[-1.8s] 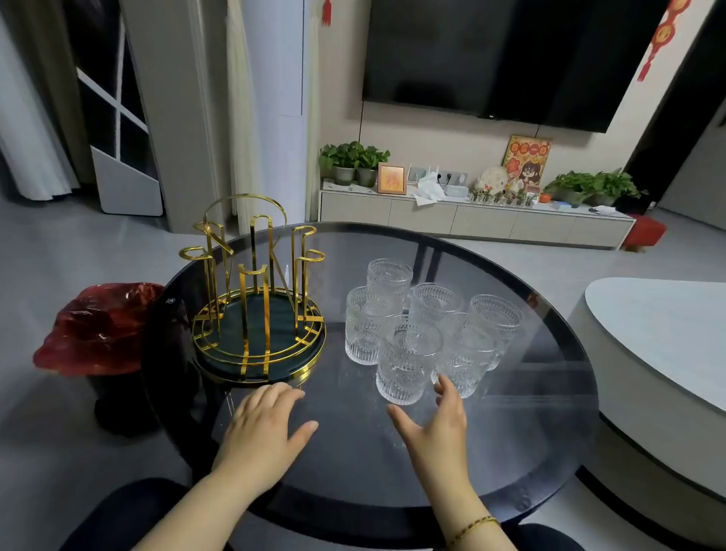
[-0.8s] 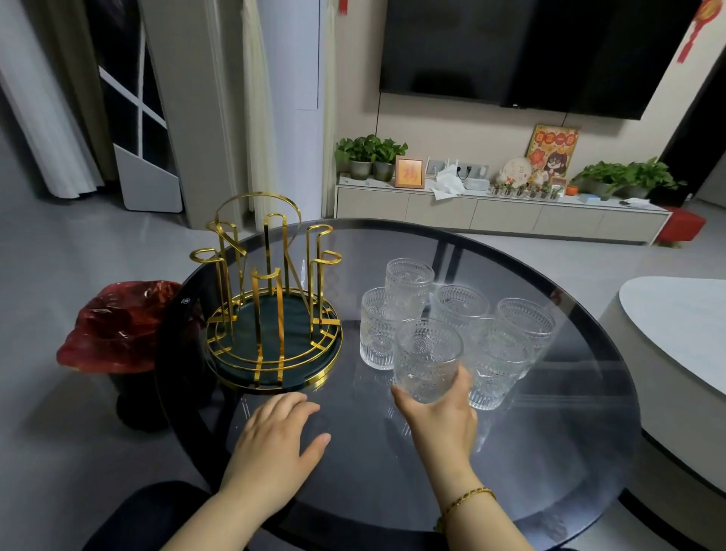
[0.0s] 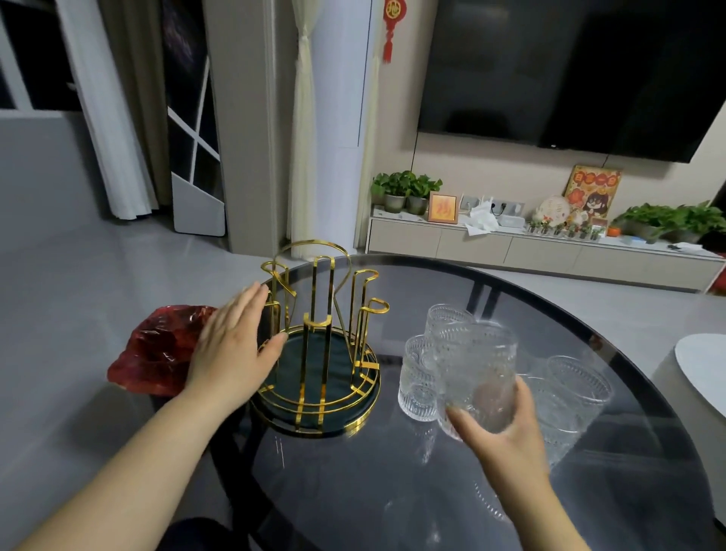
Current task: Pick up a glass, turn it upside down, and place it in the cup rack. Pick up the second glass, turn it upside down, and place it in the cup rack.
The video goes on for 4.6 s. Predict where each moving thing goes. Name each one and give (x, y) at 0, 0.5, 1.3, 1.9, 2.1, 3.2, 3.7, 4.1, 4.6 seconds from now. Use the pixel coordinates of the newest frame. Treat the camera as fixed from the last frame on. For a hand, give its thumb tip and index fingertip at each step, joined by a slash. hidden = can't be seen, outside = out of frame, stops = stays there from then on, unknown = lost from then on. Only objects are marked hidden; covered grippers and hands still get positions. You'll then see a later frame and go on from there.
clear ribbed glass: (476, 381) (365, 175) (271, 212) (266, 279) (264, 283) (271, 290) stops
clear ribbed glass: (549, 429) (549, 429) (549, 429) (549, 429) (549, 429) (549, 429) (549, 429) (549, 429) (537, 418)
left hand: (284, 324)/(261, 275) (291, 333)/(268, 279) (265, 330)/(266, 291) (266, 333)/(266, 295) (257, 329)/(264, 293) (267, 333)/(268, 295) (327, 385)/(326, 356) (391, 482)/(387, 429) (392, 483)/(389, 439)
right hand: (442, 412)/(477, 364) (353, 185)/(387, 153) (251, 203)/(255, 161) (252, 279)/(252, 240) (250, 284)/(253, 245) (255, 278)/(259, 249) (376, 264)/(387, 243) (513, 453)/(555, 426) (496, 435)/(571, 425)

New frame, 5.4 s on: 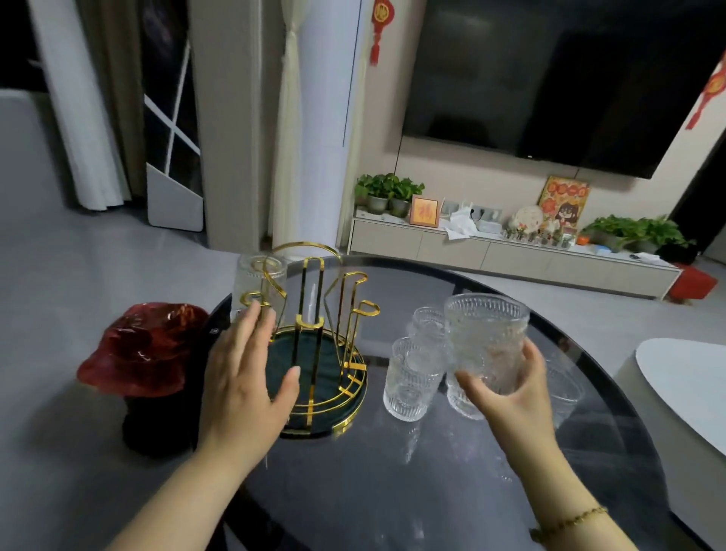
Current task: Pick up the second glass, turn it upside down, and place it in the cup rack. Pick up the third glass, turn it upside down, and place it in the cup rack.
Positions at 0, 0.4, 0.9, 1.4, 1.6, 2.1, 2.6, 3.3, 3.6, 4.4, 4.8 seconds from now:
clear ribbed glass: (485, 344) (411, 249) (337, 223) (314, 269) (312, 276) (307, 285) stops
clear ribbed glass: (412, 379) (412, 379) (412, 379) (412, 379) (412, 379) (412, 379) (412, 379) (412, 379) (412, 379) (438, 332) (425, 247)
left hand: (298, 362)/(271, 309) (283, 341)/(265, 289) (279, 349)/(266, 302) (277, 341)/(272, 302) (272, 335)/(274, 303) (274, 334)/(274, 299) (273, 334)/(271, 298) (363, 451)/(358, 431) (353, 517)/(357, 470) (345, 431)/(345, 401) (275, 344)/(254, 294)
right hand: (451, 374)/(501, 329) (403, 263)/(430, 230) (326, 223)/(349, 178) (306, 268)/(312, 227) (305, 274)/(306, 236) (300, 284)/(297, 248) (303, 281)/(305, 238) (433, 376)/(454, 354) (391, 415)/(436, 374) (414, 359)/(446, 332) (424, 256)/(453, 226)

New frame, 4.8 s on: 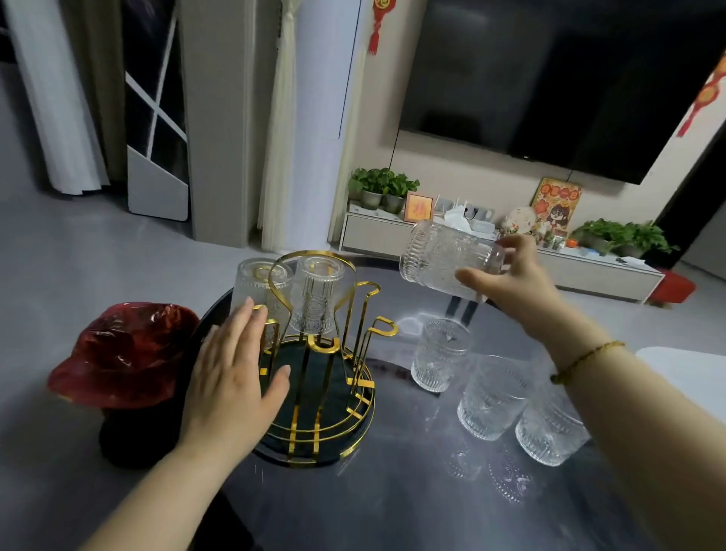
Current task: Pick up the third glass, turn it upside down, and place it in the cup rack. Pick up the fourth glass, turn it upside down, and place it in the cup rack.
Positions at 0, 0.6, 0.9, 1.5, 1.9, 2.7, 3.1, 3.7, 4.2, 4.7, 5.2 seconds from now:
clear ribbed glass: (450, 261) (381, 265) (364, 295) (360, 310) (364, 303) stops
clear ribbed glass: (555, 426) (555, 426) (555, 426) (555, 426) (555, 426) (555, 426) (555, 415) (587, 387) (515, 306) (416, 280) (377, 331)
left hand: (282, 365)/(259, 309) (272, 391)/(263, 320) (273, 390)/(262, 319) (275, 385)/(266, 312) (275, 388)/(264, 317) (410, 497)/(395, 438) (403, 494)/(395, 446) (397, 499)/(394, 456) (344, 397)/(328, 349) (350, 379)/(336, 317) (346, 386)/(335, 328)
right hand: (453, 272)/(482, 239) (376, 259)/(366, 221) (362, 294)/(346, 252) (357, 309)/(342, 270) (361, 294)/(359, 247) (539, 435)/(614, 438) (522, 426)/(578, 433) (561, 417)/(611, 386) (520, 350)/(523, 271) (436, 291)/(406, 233) (384, 339)/(364, 274)

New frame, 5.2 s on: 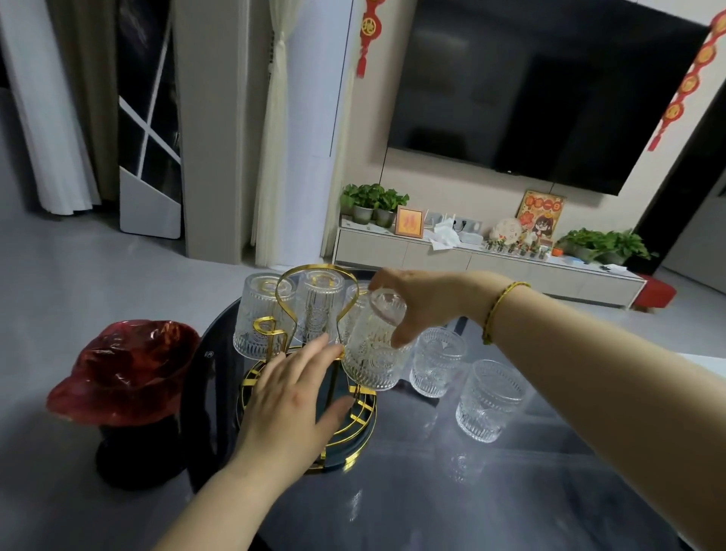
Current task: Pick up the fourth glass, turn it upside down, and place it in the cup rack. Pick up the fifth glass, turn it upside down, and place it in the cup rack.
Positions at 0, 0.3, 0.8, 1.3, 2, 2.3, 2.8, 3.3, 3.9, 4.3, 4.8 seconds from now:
clear ribbed glass: (379, 339) (374, 354) (376, 363) (380, 369) stops
clear ribbed glass: (490, 401) (490, 401) (490, 401) (490, 401) (489, 398) (486, 395) (512, 393) (490, 340) (346, 336) (318, 363) (315, 376)
left hand: (352, 391)/(340, 337) (355, 389)/(344, 332) (352, 391)/(342, 336) (370, 396)/(342, 343) (422, 516)/(412, 457) (420, 517)/(412, 459) (420, 515)/(410, 460) (280, 470)/(272, 418) (278, 462)/(252, 405) (273, 457)/(241, 404) (275, 462)/(242, 409)
right hand: (386, 346)/(365, 286) (380, 361)/(359, 302) (376, 366)/(354, 310) (413, 345)/(408, 288) (466, 424)/(516, 386) (463, 416)/(497, 399) (494, 413)/(520, 386) (514, 375)/(518, 311) (344, 339)/(340, 267) (309, 371)/(296, 304) (307, 384)/(292, 319)

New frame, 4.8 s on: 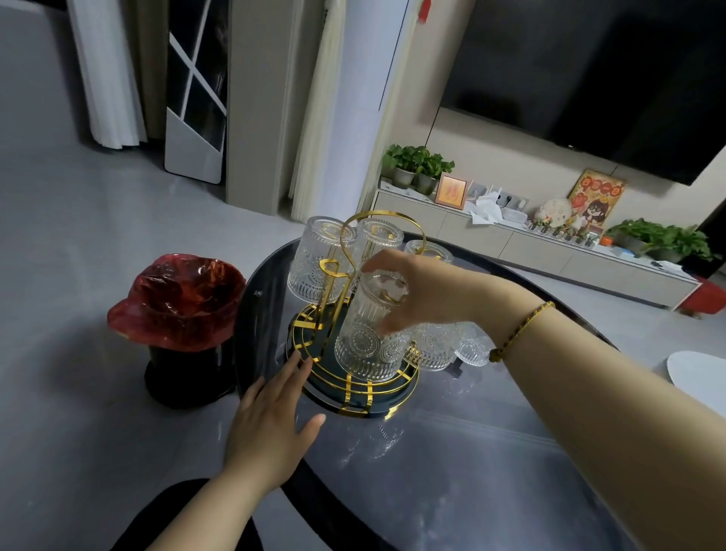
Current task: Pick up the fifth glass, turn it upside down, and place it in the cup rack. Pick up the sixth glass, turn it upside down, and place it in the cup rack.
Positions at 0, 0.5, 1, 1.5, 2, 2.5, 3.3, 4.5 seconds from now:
clear ribbed glass: (475, 343) (475, 343) (475, 343) (475, 343) (475, 343) (481, 329) (562, 264) (316, 275)
left hand: (325, 401)/(300, 347) (326, 399)/(302, 342) (327, 401)/(301, 343) (361, 446)/(355, 426) (446, 468)/(444, 413) (448, 480)/(426, 453) (361, 487)/(369, 454) (335, 444)/(322, 379)
right hand: (371, 330)/(357, 265) (373, 333)/(363, 262) (381, 337)/(371, 265) (451, 304)/(447, 261) (490, 365)/(521, 340) (463, 342)/(503, 325) (574, 306)/(588, 251) (319, 285)/(305, 217)

